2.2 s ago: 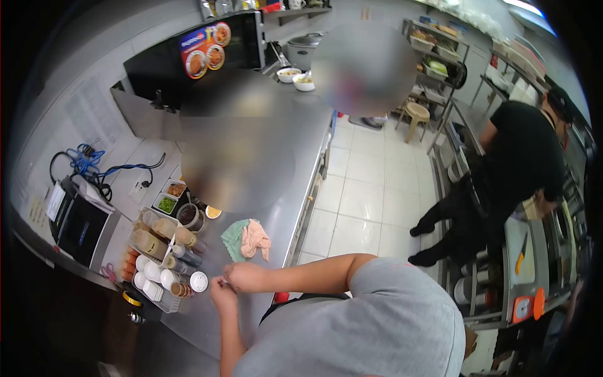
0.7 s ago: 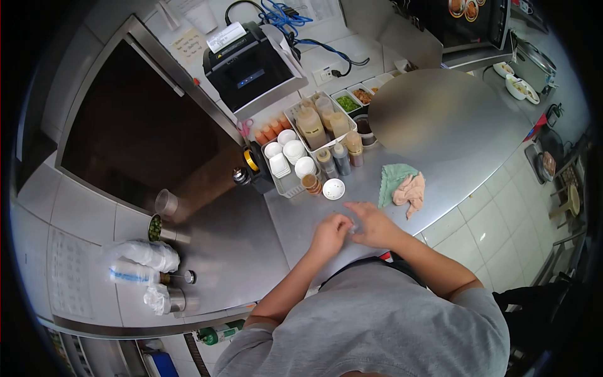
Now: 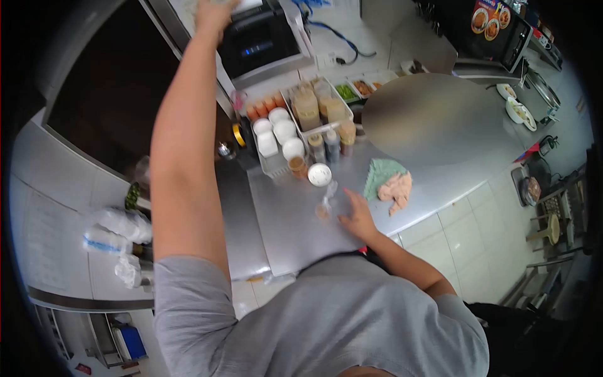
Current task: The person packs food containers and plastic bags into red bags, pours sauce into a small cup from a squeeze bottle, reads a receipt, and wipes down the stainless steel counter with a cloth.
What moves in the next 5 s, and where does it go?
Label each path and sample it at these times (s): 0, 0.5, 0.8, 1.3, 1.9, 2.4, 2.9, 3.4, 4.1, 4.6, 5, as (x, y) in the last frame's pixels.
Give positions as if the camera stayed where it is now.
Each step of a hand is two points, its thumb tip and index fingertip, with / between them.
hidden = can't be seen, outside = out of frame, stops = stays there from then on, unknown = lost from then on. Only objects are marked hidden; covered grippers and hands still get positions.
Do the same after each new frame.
small knotted plastic bag with sauce cup: (324, 209) (320, 199) (299, 197) (296, 192) stops
white printed receipt: (243, 5) (278, 212) (282, 229) (304, 218) (362, 202) (431, 255) (459, 298) (450, 357) (451, 369) (451, 364) (473, 347)
white printed receipt copy: hidden (269, 177) (275, 182) (285, 193) (342, 204) (447, 236) (447, 314) hidden hidden hidden hidden
left hand: outside (275, 215)/(270, 195) (278, 235)/(268, 216) (297, 227)/(282, 200) (348, 220)/(354, 202) (440, 244)/(440, 240) (458, 304)/(457, 300) (460, 360)/(460, 358) (461, 375)/(461, 373) (456, 371)/(463, 367) (465, 362)/(486, 342)
right hand: (340, 218)/(345, 190) (322, 222)/(320, 212) (298, 212)/(294, 194) (308, 194)/(303, 200) (372, 220)/(359, 210) (451, 268)/(436, 261) (460, 317)/(459, 315) unknown

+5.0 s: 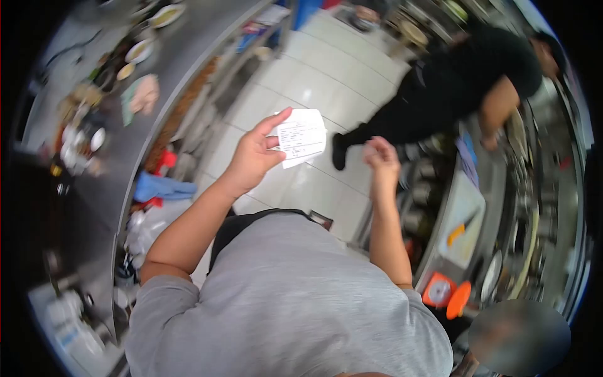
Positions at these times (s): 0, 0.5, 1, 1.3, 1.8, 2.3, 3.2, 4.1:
small knotted plastic bag with sauce cup: (94, 167) (94, 167) (94, 167) (94, 167) (94, 167) (94, 167) (89, 166) (108, 319)
white printed receipt: (301, 138) (28, 181) hidden hidden hidden hidden hidden hidden
green and pink wiping cloths: (140, 97) (140, 97) (140, 97) (140, 97) (130, 96) (175, 115) (121, 138) (107, 263)
small white sauce dish: (98, 139) (98, 139) (98, 139) (98, 139) (95, 138) (102, 141) (114, 106) (114, 106)
left hand: (287, 158)/(290, 114) (32, 196)/(25, 182) unknown
right hand: (376, 155)/(381, 143) (141, 147)/(137, 146) (112, 126)/(111, 124) (125, 86)/(126, 86) (125, 105)/(122, 93) (165, 99)/(164, 97) (119, 153)/(111, 144) (98, 260)/(97, 263)

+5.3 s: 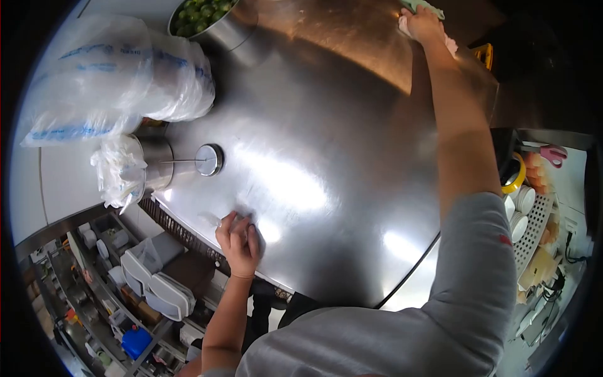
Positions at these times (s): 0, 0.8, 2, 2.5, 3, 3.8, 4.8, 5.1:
small knotted plastic bag with sauce cup: (217, 223) hidden (435, 297) (424, 300) stops
green and pink wiping cloths: (426, 17) (328, 284) (445, 339) (479, 342) (494, 337) (510, 330) (505, 333) (499, 336)
left hand: (250, 228)/(246, 220) (256, 235)/(254, 225) (408, 322)/(419, 319) (445, 331)/(457, 324) (444, 328)/(457, 322) (405, 369)/(401, 367) (422, 369)/(419, 365) (434, 370)/(431, 364)
right hand: (404, 11)/(417, 6) (323, 300)/(326, 296) (442, 324)/(456, 319) (482, 330)/(488, 329) (497, 326)/(503, 324) (512, 324)/(516, 321) (499, 330)/(505, 324) (490, 336)/(497, 330)

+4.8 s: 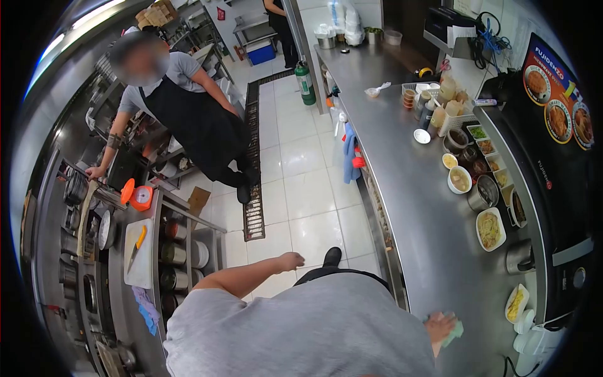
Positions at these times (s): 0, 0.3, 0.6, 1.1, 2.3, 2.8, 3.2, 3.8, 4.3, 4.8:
green and pink wiping cloths: (449, 331) (444, 288) stops
left hand: (304, 266)/(305, 262) (316, 282)/(317, 280) (327, 287)/(330, 283) (317, 282)/(316, 278) (280, 303)/(274, 297) (317, 280)/(305, 273) (337, 298)/(349, 296) (325, 289)/(316, 291) (326, 288)/(315, 290) (312, 283)/(305, 288)
right hand: (440, 315)/(452, 314) (429, 275)/(442, 268) stops

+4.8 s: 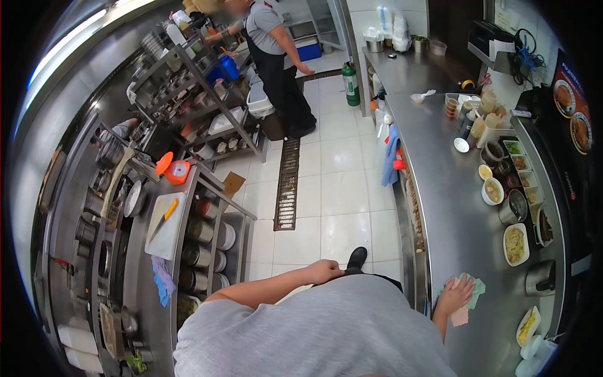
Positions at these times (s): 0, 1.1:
left hand: (344, 272)/(335, 277) (313, 281)/(307, 287)

